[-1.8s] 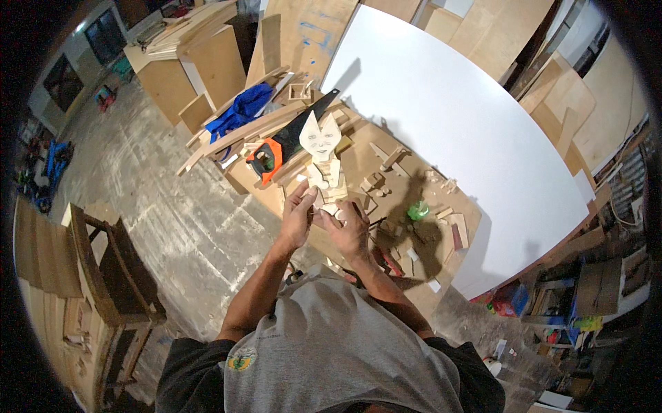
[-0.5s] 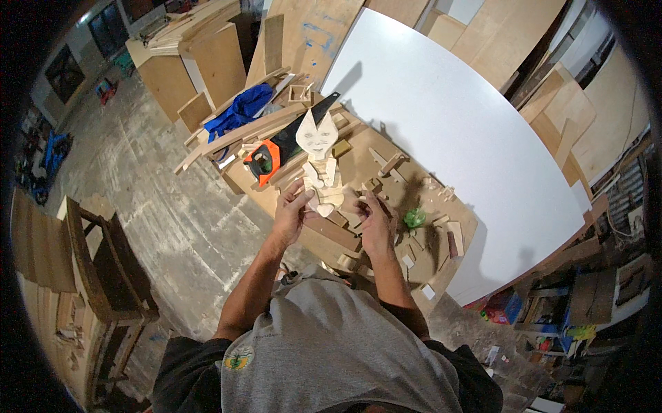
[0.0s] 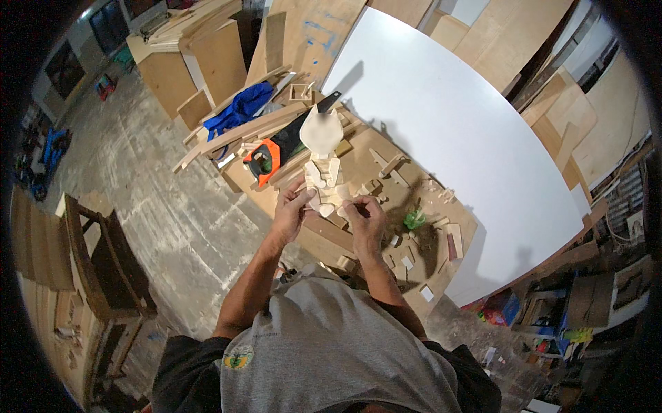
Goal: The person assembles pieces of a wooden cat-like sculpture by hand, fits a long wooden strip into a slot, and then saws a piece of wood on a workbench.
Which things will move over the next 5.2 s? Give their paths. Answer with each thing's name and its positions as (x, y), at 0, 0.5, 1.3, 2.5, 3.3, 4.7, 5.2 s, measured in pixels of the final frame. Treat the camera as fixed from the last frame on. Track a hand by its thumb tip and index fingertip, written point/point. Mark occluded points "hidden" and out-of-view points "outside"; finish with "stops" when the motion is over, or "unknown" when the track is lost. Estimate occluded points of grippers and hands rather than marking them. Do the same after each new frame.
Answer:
wooden cat figure: (324, 161) (328, 163) (337, 165) (340, 165) (334, 165) (341, 172) (351, 182)
small wooden leg piece: (343, 196) (345, 197) (350, 205) (348, 204) (346, 202) (350, 215) (360, 220)
left hand: (313, 190)/(314, 175) (316, 191)/(319, 177) (320, 194)/(324, 176) (326, 201)/(314, 183) (319, 199)/(315, 185) (329, 211)/(323, 189) (336, 209)/(340, 204)
right hand: (347, 202)/(352, 204) (347, 201)/(353, 200) (350, 205)/(359, 203) (350, 199)/(357, 198) (347, 200)/(355, 196) (354, 208)/(360, 215) (366, 211)/(369, 222)

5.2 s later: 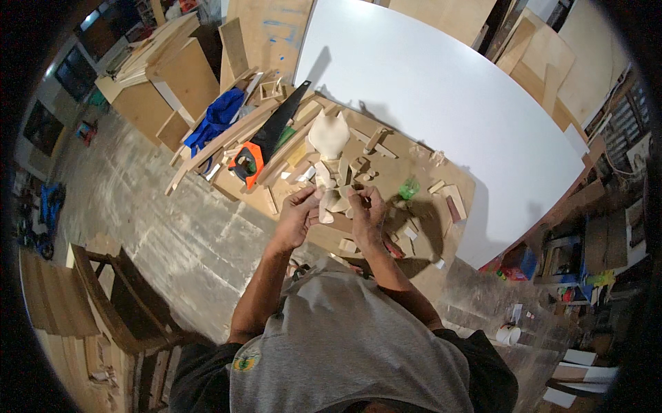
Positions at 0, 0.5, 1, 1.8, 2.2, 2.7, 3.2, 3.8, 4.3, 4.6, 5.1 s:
wooden cat figure: (331, 163) (342, 173) (345, 164) (319, 165) (328, 189) (334, 192) stops
small wooden leg piece: (348, 199) (359, 207) (357, 199) (321, 198) (323, 221) (330, 224) (332, 221) (331, 228) (343, 233) (348, 234) (367, 212)
left hand: (321, 193)/(326, 187) (320, 194)/(335, 197) (319, 186)/(334, 192) (307, 187)/(302, 190) (315, 209)/(317, 212) (321, 216)/(318, 219) (325, 214)/(322, 213) (287, 209)/(287, 215) (341, 238)/(340, 240) (350, 236)/(353, 242) (370, 216)/(369, 217)
right hand: (351, 189)/(358, 199) (364, 200)/(368, 208) (363, 194)/(368, 202) (328, 195)/(333, 197) (332, 219)/(336, 220) (336, 220)/(339, 221) (338, 218)/(343, 221) (335, 228)/(341, 225) (351, 235)/(352, 228) (379, 229)/(377, 227) (409, 181)/(411, 171)

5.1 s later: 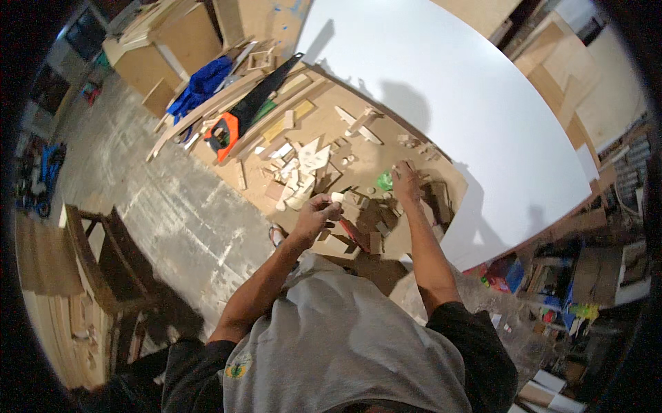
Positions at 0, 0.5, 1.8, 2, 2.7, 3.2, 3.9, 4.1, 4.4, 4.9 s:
small wooden leg piece: (336, 199) hidden hidden hidden (357, 182) (345, 199) (336, 205) (330, 202) (324, 200) (321, 209)
thin wooden glue stick: (392, 183) (383, 185) (391, 173) (390, 170) (415, 185) (367, 200) (363, 201) (397, 181) (394, 171) (402, 177)
left hand: (337, 204)/(338, 205) (370, 212)/(376, 204) (376, 199)/(376, 194) (373, 198)/(375, 193) (356, 187)/(360, 178) (339, 196)/(347, 205) (327, 201)/(337, 207) (322, 202)/(335, 202) (316, 203)/(327, 193) (314, 203)/(326, 197)
right hand: (393, 171)/(397, 160) (387, 180)/(391, 173) (393, 173)/(396, 167) (391, 170)/(395, 165) (425, 185)/(425, 182) (386, 205)/(386, 198) (384, 202)/(382, 199) (411, 186)/(409, 186) (405, 171)/(406, 167) (343, 216)/(327, 196)

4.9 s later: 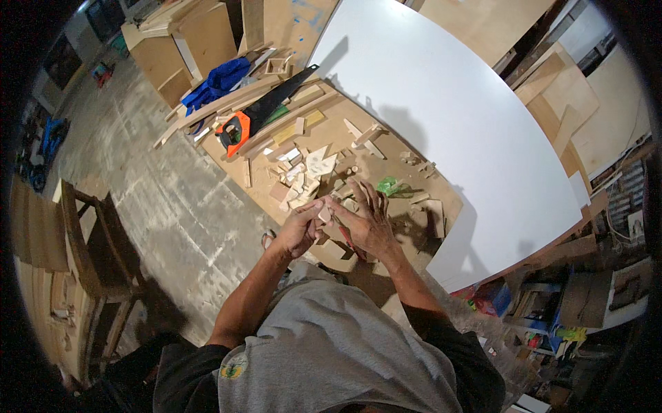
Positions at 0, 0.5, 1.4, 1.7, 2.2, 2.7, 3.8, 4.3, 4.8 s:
small wooden leg piece: (325, 212) (330, 215) (329, 211) (331, 219) (301, 224) (302, 222) (308, 222) (306, 213) (312, 212)
left hand: (319, 205)/(330, 202) (323, 206)/(333, 210) (317, 205)/(333, 204) (319, 216)/(329, 220) (306, 237)/(297, 211) (307, 232)/(300, 207) (309, 230)/(302, 210) (303, 226)/(299, 202) (279, 202)/(279, 200)
right hand: (345, 220)/(332, 199) (353, 224)/(339, 196) (358, 228)/(340, 207) (358, 230)/(348, 207) (315, 217)/(307, 199) (313, 220)/(308, 202) (336, 213)/(331, 203) (312, 213)/(316, 212) (317, 208)/(321, 207)

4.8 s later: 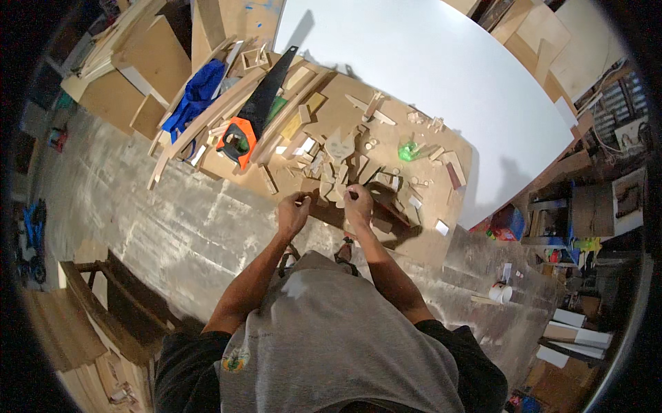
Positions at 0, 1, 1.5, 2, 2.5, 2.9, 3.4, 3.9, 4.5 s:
small wooden leg piece: (342, 196) (341, 196) (342, 195) (342, 182) (341, 181) (340, 182) (342, 182) (340, 190) (340, 192)
left hand: (308, 198)/(306, 195) (323, 188)/(318, 186) (322, 185)/(316, 180) (325, 173)/(320, 167) (325, 174)/(324, 171) (325, 174)/(323, 171) (325, 173)/(323, 172) (324, 170)/(320, 169) (323, 187)/(317, 183)
right hand: (346, 191)/(349, 188) (342, 189)/(347, 188) (345, 185)/(349, 182) (341, 174)/(348, 164) (342, 174)/(347, 166) (342, 174)/(346, 166) (342, 174)/(346, 165) (346, 172)/(350, 165) (340, 187)/(347, 184)

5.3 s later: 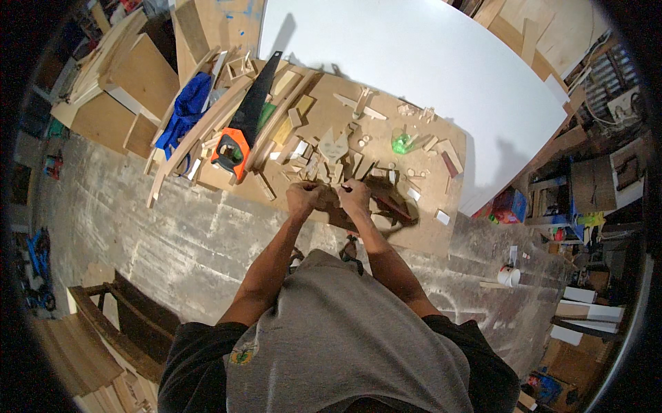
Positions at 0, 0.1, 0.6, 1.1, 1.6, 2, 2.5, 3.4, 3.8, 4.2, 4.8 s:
wooden cat figure: (331, 164) (331, 164) (331, 164) (331, 164) (331, 164) (328, 164) (328, 185) (314, 210) (281, 171) (263, 129) (319, 128)
small wooden leg piece: (337, 193) (337, 193) (336, 194) (336, 194) (336, 194) (335, 196) (344, 219) (314, 245) (297, 206) (300, 161) (341, 165)
left hand: (322, 187)/(317, 186) (322, 187)/(317, 186) (294, 189)/(295, 194) (275, 222)/(278, 229) (279, 269)/(281, 270) (290, 246)/(293, 245) (322, 211)/(326, 210) (302, 231)/(306, 230) (280, 205)/(283, 192) (280, 165)/(277, 146) (319, 167)/(317, 146)
right hand: (338, 188)/(343, 186) (339, 188)/(344, 185) (351, 183)/(355, 185) (344, 174)/(346, 170) (339, 179)/(342, 182) (339, 178)/(342, 179) (345, 197)/(343, 197) (318, 233)/(336, 216) (347, 176)/(347, 154) (333, 174)/(333, 155) (348, 173)/(339, 155)

